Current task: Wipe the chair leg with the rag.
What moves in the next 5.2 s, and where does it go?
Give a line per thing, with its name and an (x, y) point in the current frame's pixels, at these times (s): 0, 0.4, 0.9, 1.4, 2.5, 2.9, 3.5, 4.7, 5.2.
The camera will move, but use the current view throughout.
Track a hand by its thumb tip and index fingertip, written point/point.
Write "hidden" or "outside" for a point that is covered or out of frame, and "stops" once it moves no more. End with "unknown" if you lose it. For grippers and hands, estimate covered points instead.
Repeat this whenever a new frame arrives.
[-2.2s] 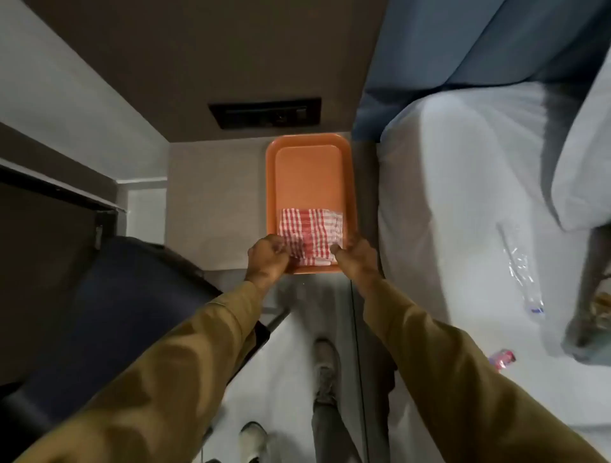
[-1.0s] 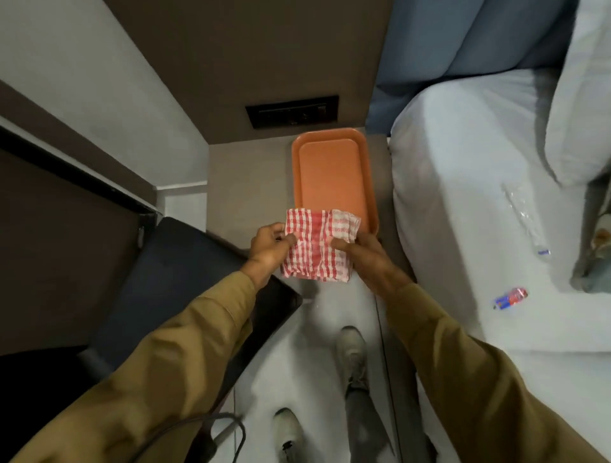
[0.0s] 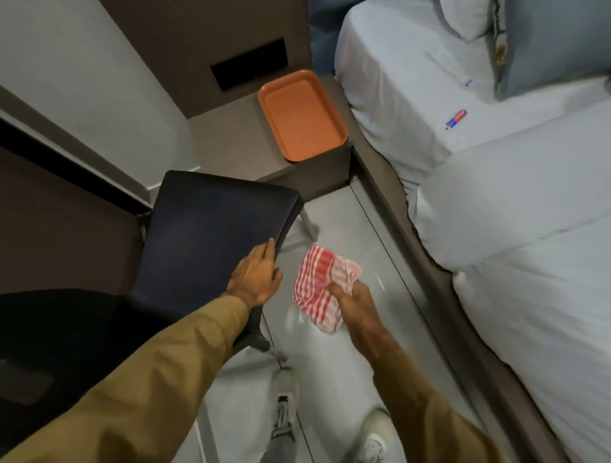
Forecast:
red and white checkered rag: (323, 285) (310, 320) (311, 353) (283, 339) (276, 347) (278, 348) (253, 384) (273, 346) (271, 349)
right hand: (330, 280)/(327, 272) (314, 323)/(318, 312) (305, 366)/(311, 356) (281, 355)/(281, 341) (272, 356)/(266, 357) (273, 362)/(275, 349) (258, 387)/(258, 378) (280, 344)/(277, 345) (279, 347)/(275, 348)

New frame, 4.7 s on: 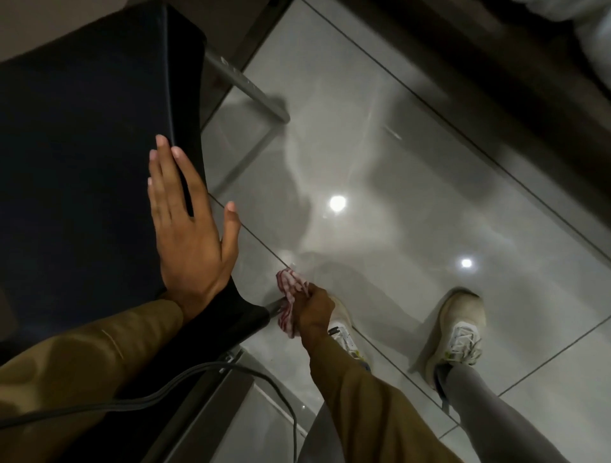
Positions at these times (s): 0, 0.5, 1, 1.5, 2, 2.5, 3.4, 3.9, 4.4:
red and white checkered rag: (290, 297) (290, 302) (276, 308) (284, 307) (297, 294) (285, 303) (291, 298) (292, 296) (287, 275)
right hand: (299, 290)/(297, 291) (299, 294)/(296, 296) (279, 319)/(281, 303) (285, 309)/(286, 303) (301, 288)/(297, 297) (293, 302)/(292, 302) (295, 290)/(295, 292) (300, 291)/(295, 293) (291, 274)/(297, 262)

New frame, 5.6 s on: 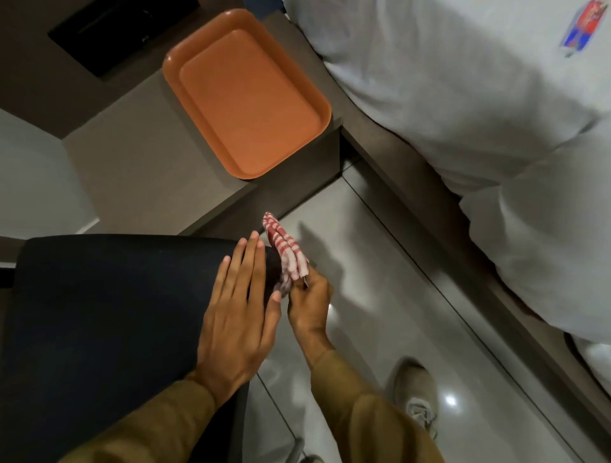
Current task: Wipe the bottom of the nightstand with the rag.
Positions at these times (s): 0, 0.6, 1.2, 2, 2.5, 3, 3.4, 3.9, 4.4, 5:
red and white checkered rag: (286, 253) (291, 261) (298, 263) (302, 266) (299, 262) (306, 261) (291, 258) (307, 262) (294, 257) (295, 258)
right hand: (296, 272)/(291, 260) (293, 263)/(294, 255) (302, 262)/(304, 255) (303, 260)/(307, 260) (302, 260)/(304, 251) (313, 266)/(310, 263) (293, 263)/(290, 258) (313, 258)/(315, 257) (302, 264)/(299, 263) (302, 260)/(299, 258)

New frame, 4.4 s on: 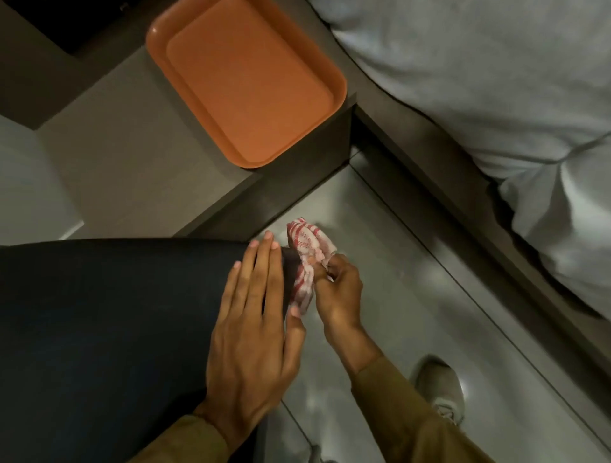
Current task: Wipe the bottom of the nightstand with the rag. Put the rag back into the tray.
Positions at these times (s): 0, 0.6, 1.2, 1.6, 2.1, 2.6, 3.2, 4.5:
red and white checkered rag: (308, 256) (310, 257) (310, 260) (314, 254) (309, 250) (314, 259) (334, 261) (261, 96)
left hand: (290, 303)/(272, 246) (289, 305)/(271, 247) (287, 304)/(271, 245) (289, 302)/(273, 244) (291, 303)/(271, 246) (287, 304)/(272, 247) (292, 260)/(276, 223) (247, 124)/(227, 115)
right hand: (318, 263)/(314, 262) (318, 259)/(314, 256) (321, 259)/(316, 259) (325, 268)/(316, 263) (318, 264)/(309, 259) (322, 259)/(317, 260) (354, 252)/(328, 250) (279, 59)/(285, 69)

